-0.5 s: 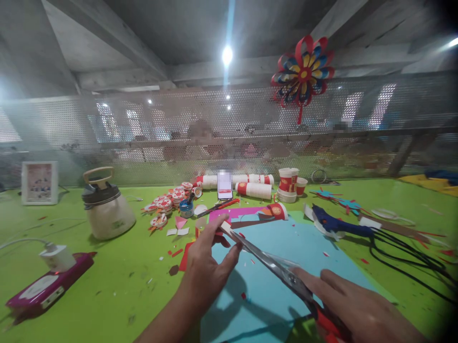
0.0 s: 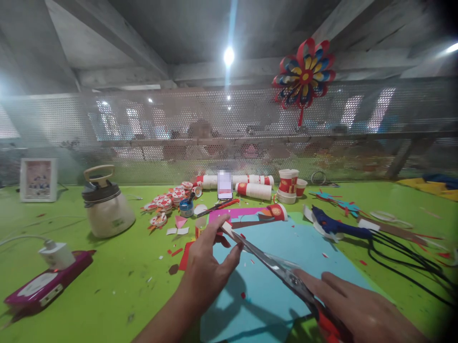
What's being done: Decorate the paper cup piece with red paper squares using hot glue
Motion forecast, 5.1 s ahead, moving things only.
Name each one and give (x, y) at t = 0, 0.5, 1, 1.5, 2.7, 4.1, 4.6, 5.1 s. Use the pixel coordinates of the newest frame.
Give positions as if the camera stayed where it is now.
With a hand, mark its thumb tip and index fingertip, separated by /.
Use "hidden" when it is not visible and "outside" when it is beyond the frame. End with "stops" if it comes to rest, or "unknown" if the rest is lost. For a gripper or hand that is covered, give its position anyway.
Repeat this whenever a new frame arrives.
round red-and-white paper cup base: (227, 232) (227, 232) (229, 234) (226, 232) (231, 237) (229, 239) (238, 241) (236, 240)
scissors with red and yellow handles: (293, 281) (293, 281) (294, 281) (299, 277) (296, 242) stops
left hand: (235, 244)/(229, 217) (234, 245)/(230, 217) (234, 246)/(231, 218) (236, 242)/(229, 217) (224, 227)/(238, 224) (240, 258)/(235, 222) (237, 251)/(242, 232) (228, 231)/(241, 231)
right hand: (324, 304)/(293, 275) (324, 305)/(293, 276) (321, 308)/(294, 277) (327, 299)/(299, 272) (299, 249)/(287, 236) (330, 244)/(328, 251) (248, 240)/(244, 236) (253, 247)/(252, 250)

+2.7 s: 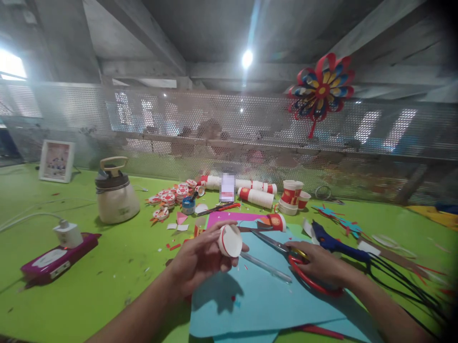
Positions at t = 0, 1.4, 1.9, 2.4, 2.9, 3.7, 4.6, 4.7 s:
round red-and-white paper cup base: (230, 241) (227, 243) (236, 245) (234, 244) (235, 248) (236, 251) (249, 247) (249, 245)
left hand: (224, 231)/(238, 230) (236, 263)/(234, 227) (234, 256)/(241, 238) (227, 235)/(239, 236) (229, 238)/(242, 236) (231, 243)/(244, 238) (246, 238)/(256, 238) (245, 236)/(255, 236)
right hand: (294, 262)/(283, 247) (323, 264)/(321, 270) (245, 247)/(242, 241) (249, 254)/(248, 257) (266, 249)/(269, 256) (260, 256)/(261, 261) (270, 240)/(277, 248) (269, 240)/(276, 247)

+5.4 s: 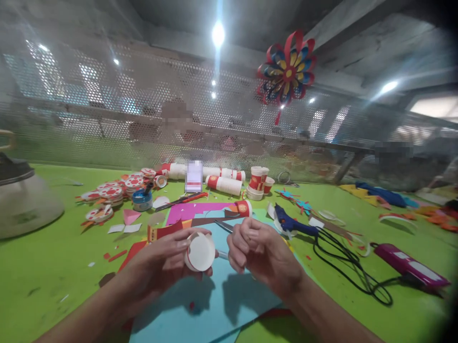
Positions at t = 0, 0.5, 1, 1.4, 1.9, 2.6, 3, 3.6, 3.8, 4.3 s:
round red-and-white paper cup base: (200, 252) (201, 255) (200, 257) (197, 248) (193, 238) (198, 241) (193, 237) (189, 234) (187, 233) (185, 228)
left hand: (194, 241)/(210, 235) (194, 245)/(212, 238) (193, 245)/(211, 238) (190, 238)/(207, 232) (188, 228)/(197, 229) (206, 252)/(204, 223) (200, 246)/(200, 220) (193, 246)/(197, 218) (197, 248)/(195, 219) (192, 232)/(191, 211)
right hand: (244, 233)/(253, 246) (242, 233)/(250, 249) (245, 235)/(255, 256) (228, 256)/(242, 264) (215, 248)/(224, 253) (211, 248)/(210, 249) (227, 238)/(225, 243) (267, 250)/(251, 232) (265, 251)/(251, 230) (266, 252)/(253, 237)

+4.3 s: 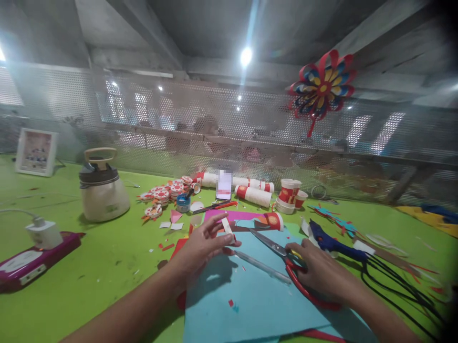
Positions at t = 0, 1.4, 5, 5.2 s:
scissors with red and yellow handles: (290, 257) (289, 281) hidden hidden
left hand: (236, 234)/(230, 216) (216, 221)/(223, 206) (220, 243)/(226, 201) (220, 244)/(226, 202)
right hand: (302, 269)/(286, 251) (290, 284)/(281, 311) unknown

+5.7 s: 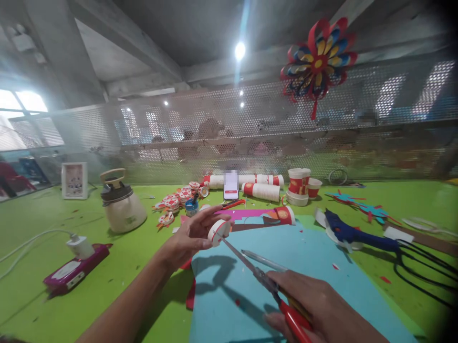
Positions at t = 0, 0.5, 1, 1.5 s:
right hand: (266, 317)/(260, 296) (266, 319)/(258, 286) (265, 317)/(258, 281) (264, 316)/(257, 282)

